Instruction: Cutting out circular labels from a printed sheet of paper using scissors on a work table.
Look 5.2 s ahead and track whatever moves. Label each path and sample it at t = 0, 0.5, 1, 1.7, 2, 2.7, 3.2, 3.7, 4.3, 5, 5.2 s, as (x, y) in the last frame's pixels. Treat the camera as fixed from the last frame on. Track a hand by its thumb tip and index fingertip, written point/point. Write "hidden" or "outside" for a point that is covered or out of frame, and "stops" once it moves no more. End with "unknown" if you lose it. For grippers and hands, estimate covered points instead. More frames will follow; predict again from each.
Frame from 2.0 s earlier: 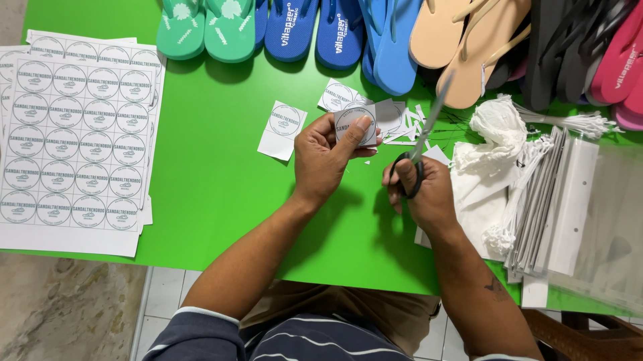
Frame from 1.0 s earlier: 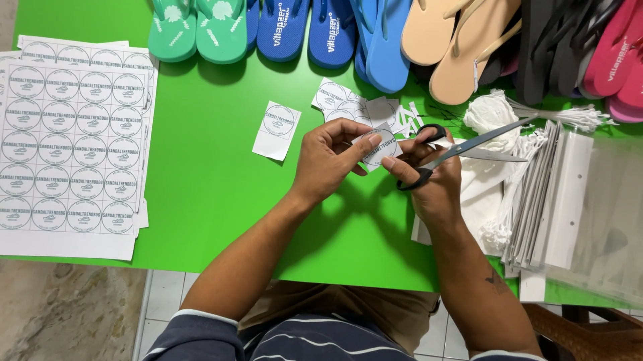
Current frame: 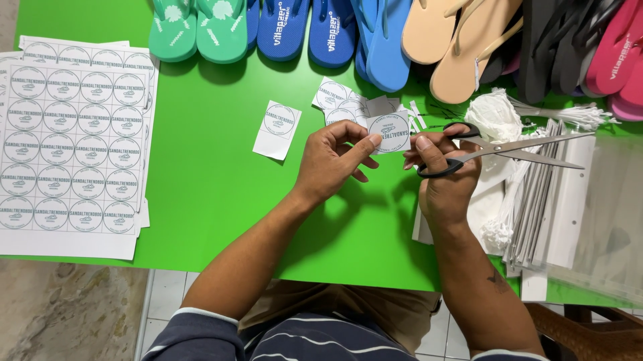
black-handled scissors: (488, 148) (474, 151) (463, 152) (381, 162) (380, 163) (380, 163) (378, 163) (378, 162) (376, 160) (373, 161) (371, 162)
square-cut paper label with round logo: (389, 132) (389, 147) (383, 134) (357, 112) (355, 113) (355, 114) (355, 113) (353, 113) (352, 113) (346, 115) (344, 117)
left hand: (380, 138)/(374, 142) (381, 143)/(376, 144) (381, 141)/(376, 145) (355, 119)/(342, 129) (354, 118)/(341, 127) (354, 118)/(341, 127) (352, 120)/(341, 127) (353, 117)/(338, 128) (351, 117)/(337, 127) (354, 115)/(349, 123) (352, 114)/(348, 122)
right hand: (422, 138)/(447, 131) (403, 145)/(436, 132) (395, 149)/(422, 137) (366, 186)/(363, 199) (366, 188)/(364, 201) (365, 189)/(366, 203) (365, 188)/(366, 202) (364, 187)/(369, 203) (360, 187)/(368, 205) (354, 191)/(367, 207) (354, 193)/(366, 208)

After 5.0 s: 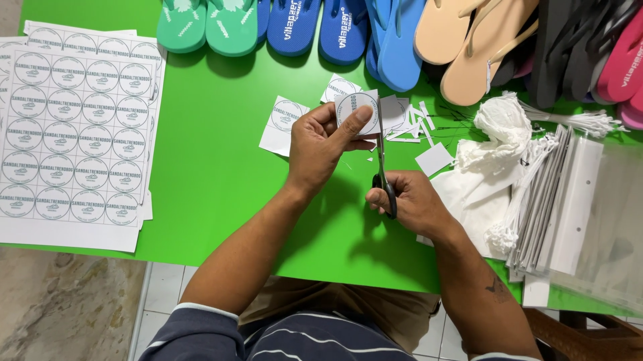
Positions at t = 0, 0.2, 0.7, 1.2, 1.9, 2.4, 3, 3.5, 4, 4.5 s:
black-handled scissors: (382, 160) (380, 161) (380, 161) (381, 160) (463, 137) (469, 144) (489, 145) (490, 142) (479, 142) (476, 144)
square-cut paper label with round logo: (357, 112) (355, 114) (354, 117) (356, 119) (359, 119) (386, 138) (350, 94) (352, 114) stops
left hand: (366, 113)/(360, 121) (364, 112)/(359, 120) (363, 113)/(358, 120) (363, 117)/(358, 124) (370, 117)/(364, 124) (394, 131)/(393, 134) (342, 93)/(337, 101) (307, 99)/(282, 85) (288, 140)/(269, 119) (291, 135)/(268, 96)
right hand: (362, 190)/(373, 206) (362, 192)/(373, 208) (362, 194)/(373, 208) (362, 192)/(373, 208) (438, 149)/(407, 162) (403, 150)/(432, 139) (417, 141)/(442, 132) (420, 139)/(442, 132) (410, 143)/(436, 134) (409, 145)/(436, 135)

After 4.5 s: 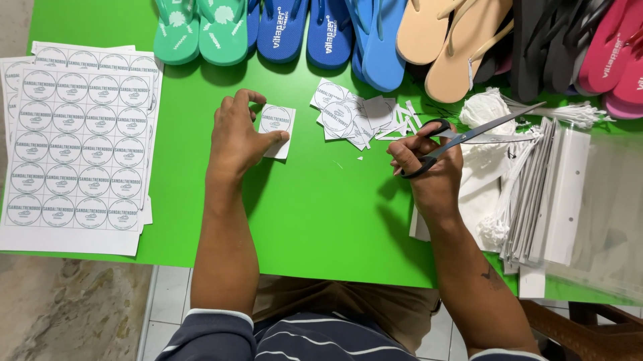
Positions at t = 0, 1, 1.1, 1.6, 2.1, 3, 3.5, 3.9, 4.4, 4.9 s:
black-handled scissors: (458, 138) (444, 145) (458, 143) (470, 141) (476, 141) (365, 171) (369, 167) (368, 166) stops
rectangular paper label with round logo: (275, 129) (375, 132) (386, 134) (382, 134) (381, 134) (329, 90) (343, 103) stops
left hand: (282, 138)/(259, 102) (373, 136)/(361, 140) (375, 138)/(366, 145) (373, 140)/(365, 146) (371, 140)/(363, 147) (336, 109)/(333, 120) (348, 119)/(345, 127) stops
right hand: (394, 142)/(420, 132) (389, 144)/(419, 134) (403, 134)/(435, 129) (410, 132)/(438, 130) (414, 130)/(442, 127) (350, 200)/(356, 205) (353, 193)/(364, 205) (353, 192)/(364, 206) stops

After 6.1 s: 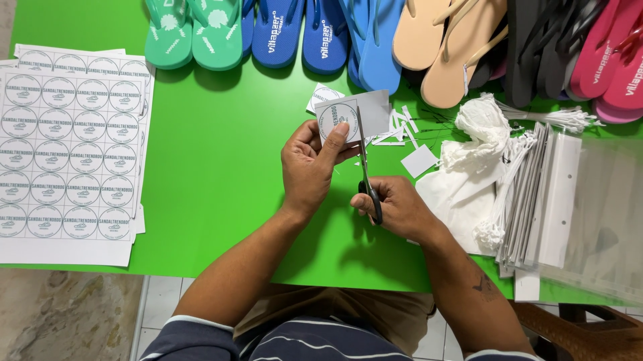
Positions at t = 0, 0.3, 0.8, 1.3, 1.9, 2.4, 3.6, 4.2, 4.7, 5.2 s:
black-handled scissors: (364, 164) (359, 168) (360, 169) (359, 167) (363, 166) (378, 157) (428, 134) (366, 171) stops
rectangular paper label with round logo: (348, 118) (341, 124) (341, 126) (342, 127) (340, 134) (344, 136) (372, 144) (336, 120) (339, 123) (340, 124)
left hand: (344, 124)/(342, 130) (337, 117)/(336, 125) (341, 118)/(337, 126) (342, 119)/(339, 125) (348, 123)/(344, 130) (356, 125)/(352, 131) (376, 151)/(367, 153) (346, 121)/(335, 128) stops
right hand: (350, 195)/(362, 213) (347, 199)/(362, 214) (349, 200)/(364, 214) (348, 198)/(364, 213) (348, 196)/(366, 212) (356, 172)/(362, 202) (391, 150)/(416, 142) (354, 196)/(353, 209) (353, 201)/(361, 217) (353, 199)/(360, 217)

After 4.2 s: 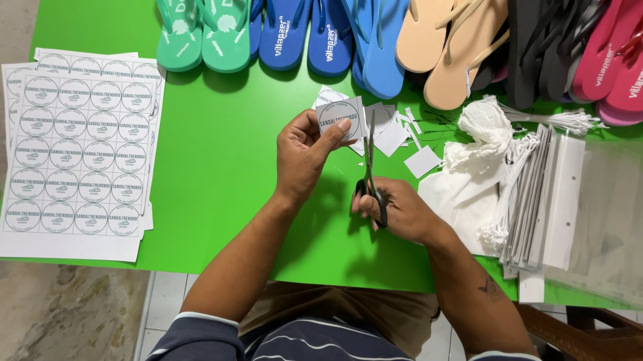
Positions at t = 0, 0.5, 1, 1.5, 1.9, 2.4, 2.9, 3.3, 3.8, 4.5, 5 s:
black-handled scissors: (369, 170) (366, 170) (366, 169) (366, 168) (365, 166) (364, 163) (361, 167) (360, 167) (360, 166) (367, 161) (453, 138)
rectangular paper label with round logo: (340, 119) (343, 122) (344, 123) (344, 123) (343, 122) (340, 121) (332, 126) (331, 127) (334, 128) (339, 132) (342, 124)
right hand: (357, 194)/(356, 208) (356, 199)/(364, 216) (356, 198)/(363, 216) (356, 196)/(363, 216) (352, 194)/(361, 215) (351, 195)/(362, 217) (348, 198)/(359, 215) (347, 199)/(359, 216) (348, 198)/(359, 215) (351, 191)/(363, 211) (439, 142)/(409, 169)

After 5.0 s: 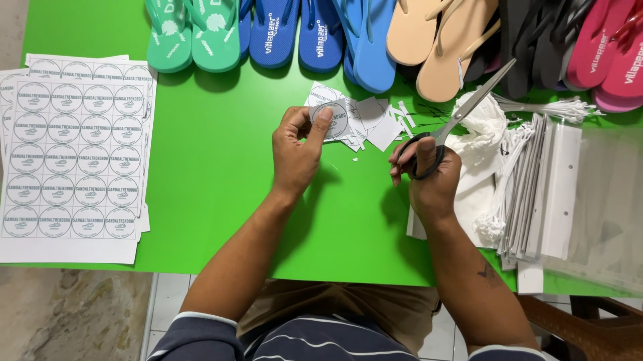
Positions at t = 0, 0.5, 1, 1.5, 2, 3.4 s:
black-handled scissors: (445, 130) (419, 132) (445, 129) (462, 127) (468, 125) (448, 127)
pile of white paper scraps: (381, 123) (379, 121) (384, 118) (383, 119) (386, 114) (396, 120)
left hand: (329, 111)/(328, 121) (321, 108)/(318, 119) (326, 116)/(318, 122) (302, 99)/(303, 87) (375, 134)/(326, 82) (362, 126)/(339, 86)
right hand: (431, 135)/(402, 163) (408, 137)/(368, 146) (416, 129)/(389, 130) (438, 128)/(407, 126) (439, 126)/(411, 126) (414, 133)/(388, 130)

